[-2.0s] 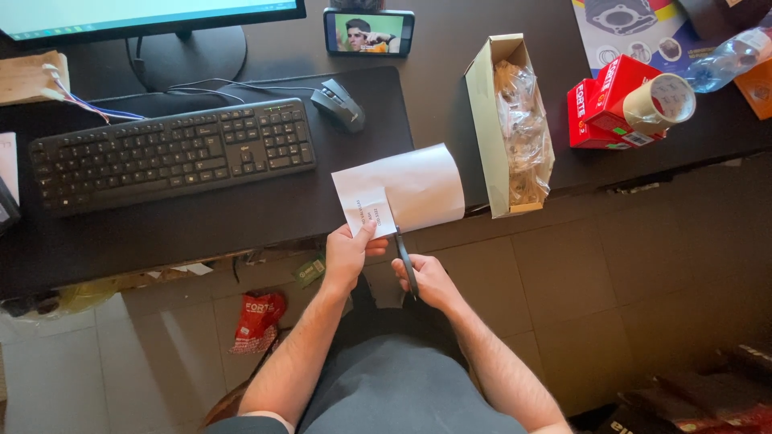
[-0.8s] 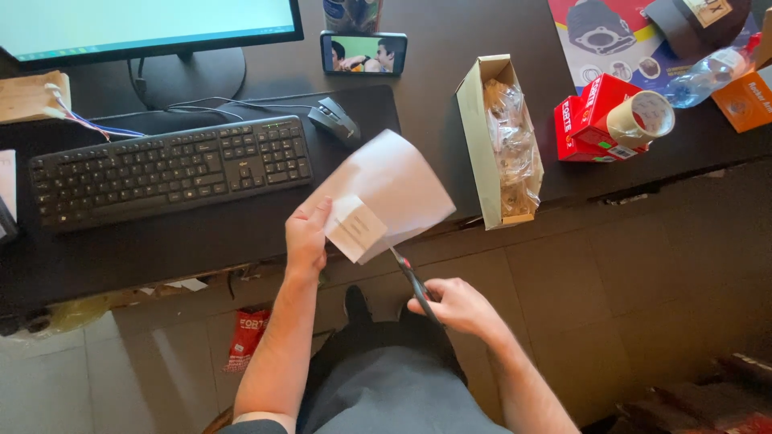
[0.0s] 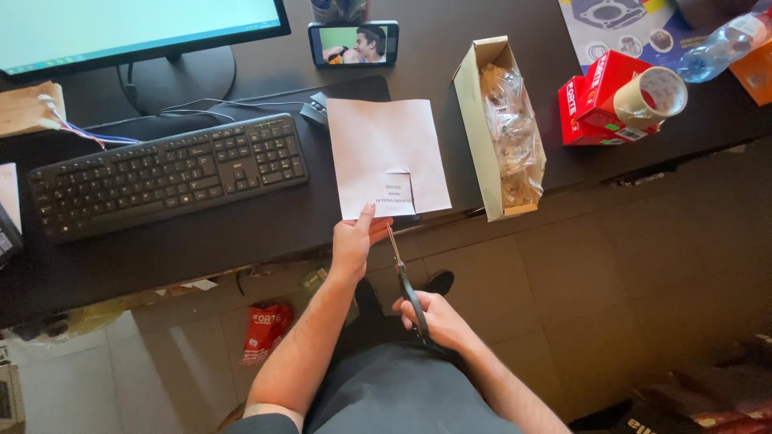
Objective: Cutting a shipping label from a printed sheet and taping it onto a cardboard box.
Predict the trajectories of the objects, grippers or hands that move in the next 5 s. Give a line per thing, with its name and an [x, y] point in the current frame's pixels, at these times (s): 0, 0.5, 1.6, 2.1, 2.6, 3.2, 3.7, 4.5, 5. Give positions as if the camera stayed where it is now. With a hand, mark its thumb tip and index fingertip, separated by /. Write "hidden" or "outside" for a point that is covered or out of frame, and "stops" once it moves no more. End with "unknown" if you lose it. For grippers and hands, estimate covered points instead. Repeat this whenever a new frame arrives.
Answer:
black and red scissors: [401, 268] [391, 256] [390, 247] [391, 247] [390, 247] [392, 244] [394, 238] [393, 230] [392, 225]
right hand: [399, 303]/[399, 314] [383, 286]/[381, 303] [381, 279]/[377, 293] [381, 278]/[377, 292] [382, 279]/[377, 294] [382, 273]/[383, 292] [386, 266]/[389, 286] [382, 257]/[385, 276] [380, 250]/[384, 269]

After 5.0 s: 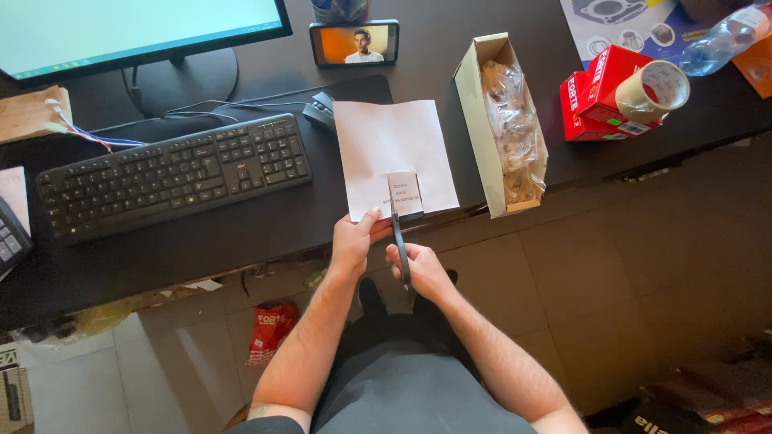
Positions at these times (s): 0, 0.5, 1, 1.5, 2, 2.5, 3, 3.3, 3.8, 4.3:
black and red scissors: [396, 222] [398, 228] [416, 249] [455, 240] [574, 204] [560, 165] [553, 150] stops
small printed label: [405, 193] [402, 189] [403, 193] [403, 193] [408, 195] [429, 216] [515, 264] [520, 267] [519, 222] [527, 217]
left hand: [379, 204]/[375, 209] [374, 204]/[371, 207] [382, 197]/[375, 202] [421, 221]/[413, 230] [417, 219]/[415, 209] [429, 232]/[432, 227] [489, 266]/[503, 270] [494, 262]/[510, 266] [508, 236]/[497, 222] [513, 220]/[512, 217]
right hand: [384, 247]/[388, 266] [389, 264]/[398, 280] [411, 290]/[410, 293] [436, 277]/[435, 271] [550, 238]/[564, 240] [573, 197]/[582, 183] [575, 179]/[579, 164] [535, 260]/[528, 241] [522, 220]/[524, 216] [527, 214]/[532, 210]

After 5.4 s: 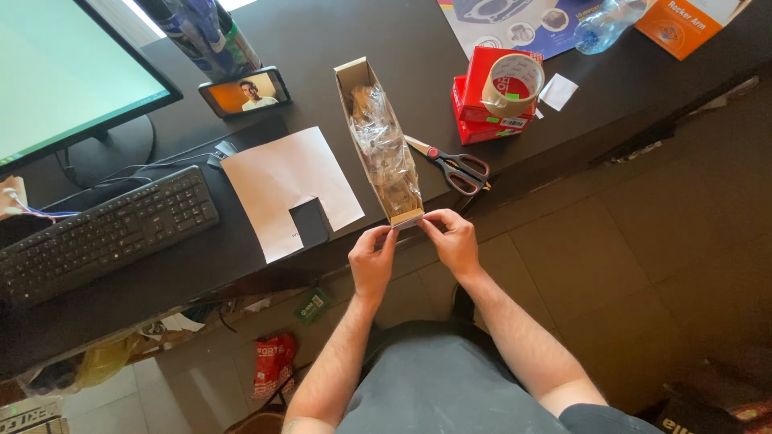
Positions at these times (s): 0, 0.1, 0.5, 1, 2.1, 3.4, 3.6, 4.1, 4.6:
small printed label: [409, 223] [409, 223] [408, 224] [407, 223] [405, 223] [406, 224] [406, 225] [365, 237] [325, 254]
left hand: [393, 229]/[390, 228] [392, 229]/[390, 227] [392, 228]/[390, 228] [391, 230]/[389, 228] [399, 230]/[400, 233] [396, 231]/[396, 234] [395, 233]/[396, 236] [357, 264]/[356, 246] [341, 260]/[342, 255]
right hand: [420, 222]/[421, 218] [420, 222]/[420, 219] [420, 222]/[420, 220] [420, 222]/[420, 219] [415, 217]/[418, 207] [420, 216]/[420, 215] [420, 217]/[419, 216] [395, 240]/[393, 241] [459, 184]/[463, 170]

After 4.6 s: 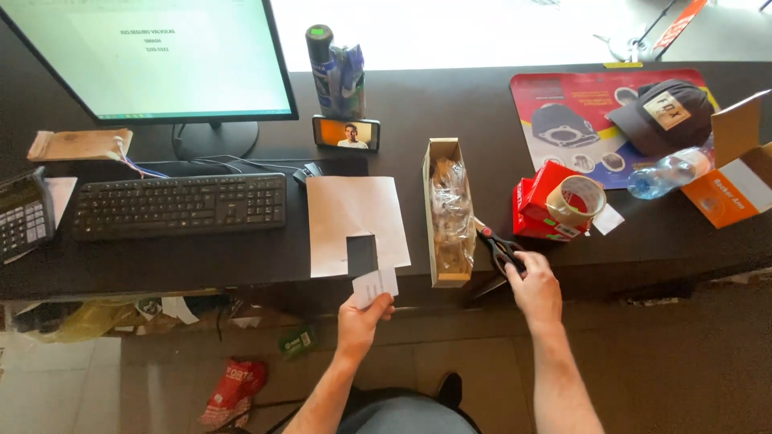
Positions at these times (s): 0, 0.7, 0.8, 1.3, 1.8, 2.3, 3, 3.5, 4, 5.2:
black and red scissors: [489, 235] [532, 248] [503, 256] [430, 268] [431, 267] [397, 303] [400, 291] [400, 291] [399, 290] [401, 284]
small printed label: [375, 286] [363, 276] [366, 275] [393, 296] [383, 282] [359, 249] [374, 250] stops
left hand: [388, 297]/[387, 292] [374, 284]/[371, 277] [379, 284]/[376, 276] [404, 311]/[403, 298] [391, 291]/[392, 297] [371, 256]/[371, 255] [384, 260]/[381, 253] [386, 258]/[382, 252] [383, 258]/[381, 254] [391, 261]/[388, 260]
right hand: [508, 267]/[513, 256] [504, 287]/[510, 273] [482, 297]/[489, 282] [414, 297]/[422, 289] [416, 296]/[424, 289] [393, 338]/[391, 332] [396, 326]/[393, 324] stops

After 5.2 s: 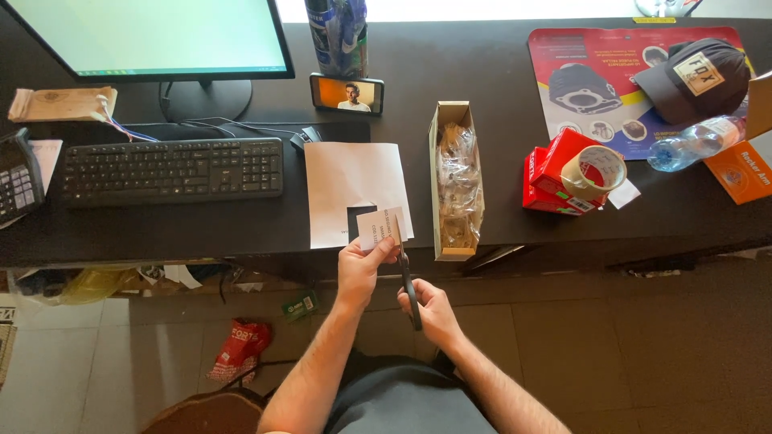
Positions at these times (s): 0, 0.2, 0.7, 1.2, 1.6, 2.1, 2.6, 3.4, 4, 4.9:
black and red scissors: [403, 259] [402, 258] [399, 253] [401, 247] [408, 249] [417, 245] [418, 245] [399, 270] [393, 274] [393, 272]
small printed label: [380, 227] [379, 227] [377, 228] [377, 232] [371, 237] [385, 267] [386, 282] [355, 230] [369, 232] [368, 232]
left hand: [393, 237]/[390, 236] [393, 237]/[390, 236] [389, 235]/[387, 236] [389, 240]/[386, 243] [389, 242]/[384, 242] [376, 271]/[378, 268] [380, 283]/[382, 285] [365, 234]/[366, 242] [381, 237]/[379, 236] [381, 236]/[379, 238]
right hand: [396, 297]/[398, 298] [396, 297]/[397, 297] [392, 286]/[395, 292] [395, 274]/[399, 287] [398, 279]/[401, 285] [399, 280]/[406, 274] [397, 280]/[404, 276] [392, 308]/[393, 302] [386, 313]/[387, 308] [386, 310]/[390, 309]

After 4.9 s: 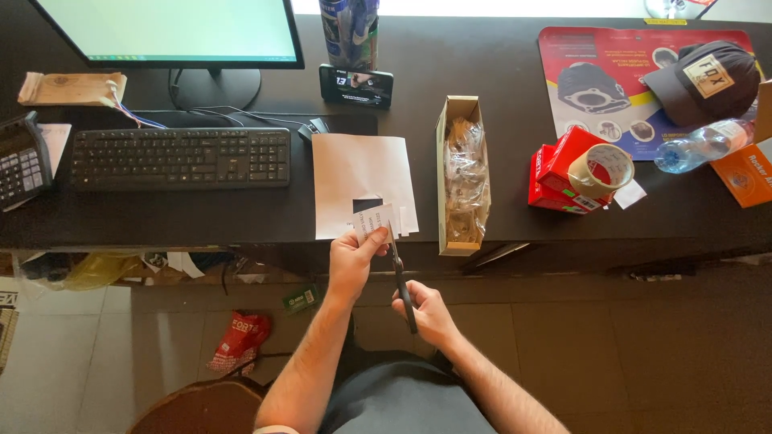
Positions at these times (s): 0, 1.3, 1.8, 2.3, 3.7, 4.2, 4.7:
black and red scissors: [398, 264] [400, 244] [403, 223] [374, 197] [382, 197] stops
small printed label: [375, 223] [380, 227] [360, 239] [347, 252] [462, 253] stops
left hand: [388, 227]/[385, 230] [391, 229]/[389, 236] [376, 249]/[366, 245] [357, 261]/[353, 257] [447, 254]/[446, 251] stops
right hand: [390, 302]/[394, 301] [392, 273]/[398, 287] [397, 262]/[412, 253] [387, 225]/[397, 216] [475, 254]/[478, 251] stops

